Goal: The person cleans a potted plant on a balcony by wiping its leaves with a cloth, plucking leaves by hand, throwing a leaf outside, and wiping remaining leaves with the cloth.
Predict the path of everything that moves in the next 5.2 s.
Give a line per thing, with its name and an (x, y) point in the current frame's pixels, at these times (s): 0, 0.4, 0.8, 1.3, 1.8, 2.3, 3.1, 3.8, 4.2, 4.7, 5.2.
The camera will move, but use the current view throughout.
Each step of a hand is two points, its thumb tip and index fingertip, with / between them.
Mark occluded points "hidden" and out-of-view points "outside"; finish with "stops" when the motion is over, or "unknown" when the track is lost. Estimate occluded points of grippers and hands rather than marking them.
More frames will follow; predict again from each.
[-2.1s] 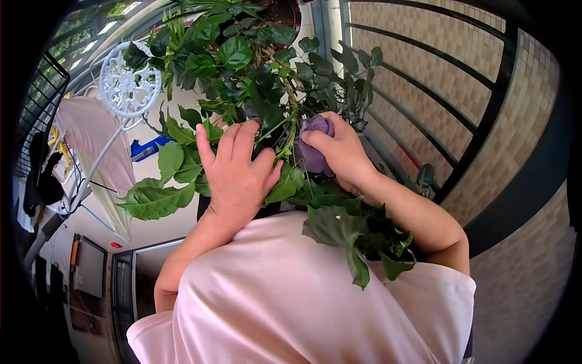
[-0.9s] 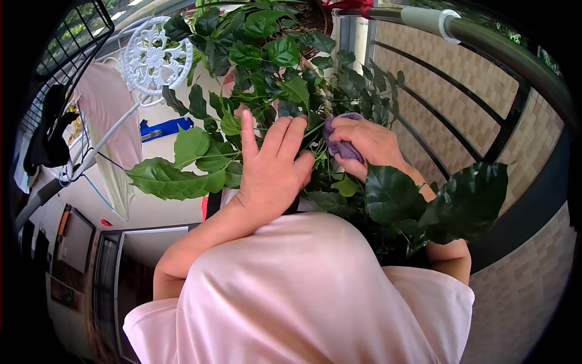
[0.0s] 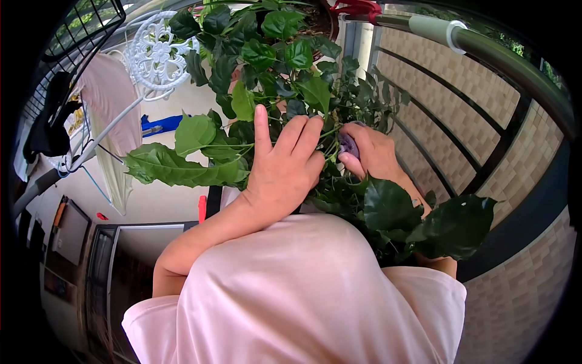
purple cloth: (348, 146) (353, 139) (351, 140) (349, 145) (351, 150) (346, 143) (350, 140) (397, 110) (361, 74) (320, 88) (333, 102)
left hand: (307, 171)/(308, 162) (306, 170)/(307, 160) (311, 170)/(307, 164) (314, 167)/(313, 164) (316, 171)/(316, 168) (305, 171)/(307, 159) (302, 172)/(302, 162) (300, 170)/(300, 166) (286, 173)/(291, 166) (283, 169)/(287, 166) (290, 173)/(293, 169)
right hand: (341, 156)/(346, 133) (347, 151)/(356, 129) (345, 156)/(349, 140) (354, 174)/(343, 157) (351, 162)/(349, 147) (345, 154)/(345, 135) (353, 146)/(348, 127) (430, 100)/(426, 84) (360, 79)/(357, 67) (321, 86)/(318, 83) (332, 110)/(326, 103)

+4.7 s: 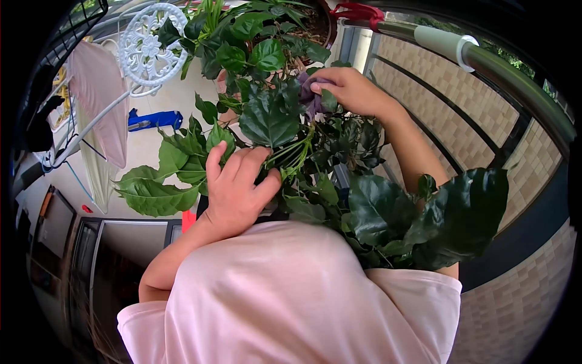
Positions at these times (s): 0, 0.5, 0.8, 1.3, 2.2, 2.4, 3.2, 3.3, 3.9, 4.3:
purple cloth: (312, 94) (324, 110) (350, 86) (358, 126) (335, 192) (341, 194) (328, 196) (325, 197) (334, 193) (354, 170)
left hand: (265, 180)/(270, 177) (273, 185)/(276, 180) (272, 183)/(278, 176) (281, 178)/(306, 166) (273, 200)/(296, 161) (290, 193)/(301, 135) (333, 158)/(341, 127) (330, 160)/(339, 132) (325, 139)/(334, 127) (324, 142)/(340, 130)
right hand: (312, 92)/(310, 89) (322, 119)/(316, 110) (358, 72)/(353, 71) (371, 132)/(360, 130) (331, 224)/(331, 221) (328, 231)/(336, 224) (308, 230)/(316, 220) (307, 229)/(315, 219) (327, 209)/(336, 199) (347, 163)/(354, 142)

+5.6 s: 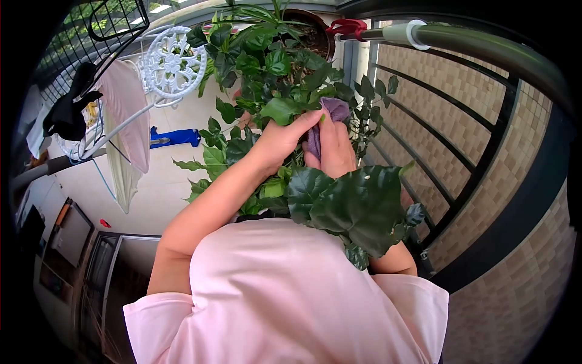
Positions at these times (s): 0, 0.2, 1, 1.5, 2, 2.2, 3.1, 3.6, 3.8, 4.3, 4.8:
purple cloth: (326, 120) (333, 126) (328, 93) (361, 116) (337, 105) (331, 101) (340, 90) (331, 85) (342, 86) (355, 101) (340, 98)
left hand: (317, 114)/(322, 109) (306, 94)/(321, 90) (302, 101)/(321, 103) (316, 114)/(316, 100) (315, 107)/(321, 101) (312, 110)/(323, 101) (300, 102)/(324, 96) (302, 104)/(322, 101) (302, 102)/(321, 100) (295, 96)/(321, 84) (311, 93)/(306, 84)
right hand: (310, 153)/(324, 107) (321, 145)/(340, 111) (330, 107)/(327, 79) (343, 127)/(370, 113) (318, 128)/(324, 107) (311, 127)/(314, 106) (331, 103)/(334, 92) (321, 103)/(328, 89) (328, 101)/(335, 88) (352, 99)/(360, 88) (333, 104)/(341, 91)

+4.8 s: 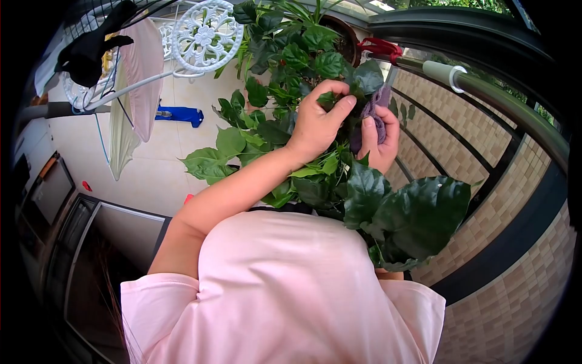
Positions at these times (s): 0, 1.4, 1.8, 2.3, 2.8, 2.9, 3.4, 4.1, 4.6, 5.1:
purple cloth: (375, 115) (384, 100) (370, 95) (390, 110) (379, 107) (378, 107) (393, 115) (376, 111) (369, 91) (374, 93)
left hand: (352, 103)/(348, 93) (352, 103)/(354, 96) (354, 108)/(357, 103) (354, 106)/(357, 100) (356, 106)/(359, 101) (358, 107)/(361, 99) (355, 104)/(363, 98) (350, 95)/(353, 91) (351, 102)/(354, 90) (353, 116)/(355, 113)
right hand: (368, 119)/(376, 109) (366, 111)/(379, 97) (362, 107)/(370, 95) (393, 115)/(396, 100) (384, 107)/(381, 100) (390, 108)/(384, 100) (418, 122)/(413, 107) (397, 119)/(394, 106) (350, 110)/(358, 93) (366, 101)/(372, 93)

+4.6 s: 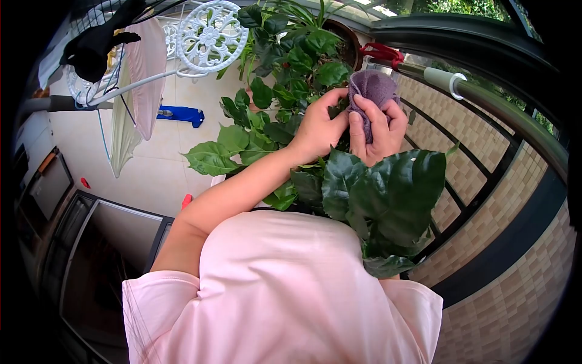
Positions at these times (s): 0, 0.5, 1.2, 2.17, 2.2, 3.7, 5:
purple cloth: (372, 96) (377, 98) (378, 99) (391, 99) (395, 102) (395, 112) (372, 110)
left hand: (354, 107)/(357, 95) (356, 121)/(357, 118) (356, 118)/(358, 117) (353, 114)/(359, 108) (352, 112)/(358, 105) (353, 109)/(357, 101) (355, 119)/(366, 113)
right hand: (353, 115)/(361, 98) (369, 106)/(375, 99) (364, 109)/(372, 101) (383, 110)/(390, 104) (386, 113)/(394, 107) (408, 117)/(412, 97) (363, 115)/(372, 106)

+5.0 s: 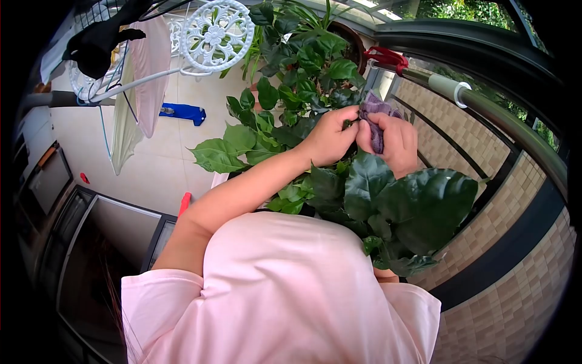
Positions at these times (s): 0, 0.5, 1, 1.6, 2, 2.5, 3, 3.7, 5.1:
purple cloth: (377, 116) (386, 111) (382, 115) (371, 110) (402, 149) (386, 124) (403, 129) (346, 149) (394, 161)
left hand: (361, 125)/(371, 119) (362, 127)/(368, 124) (366, 128)/(369, 122) (363, 126)/(373, 121) (356, 115)/(364, 104) (361, 124)/(372, 112) (370, 135)/(372, 108) (354, 125)/(361, 104) (356, 140)/(372, 101)
right hand: (369, 121)/(377, 113) (377, 114)/(385, 108) (376, 117)/(382, 110) (366, 118)/(371, 105) (395, 151)/(412, 143) (374, 136)/(384, 122) (412, 130)/(408, 116) (340, 173)/(344, 160) (392, 162)/(400, 153)

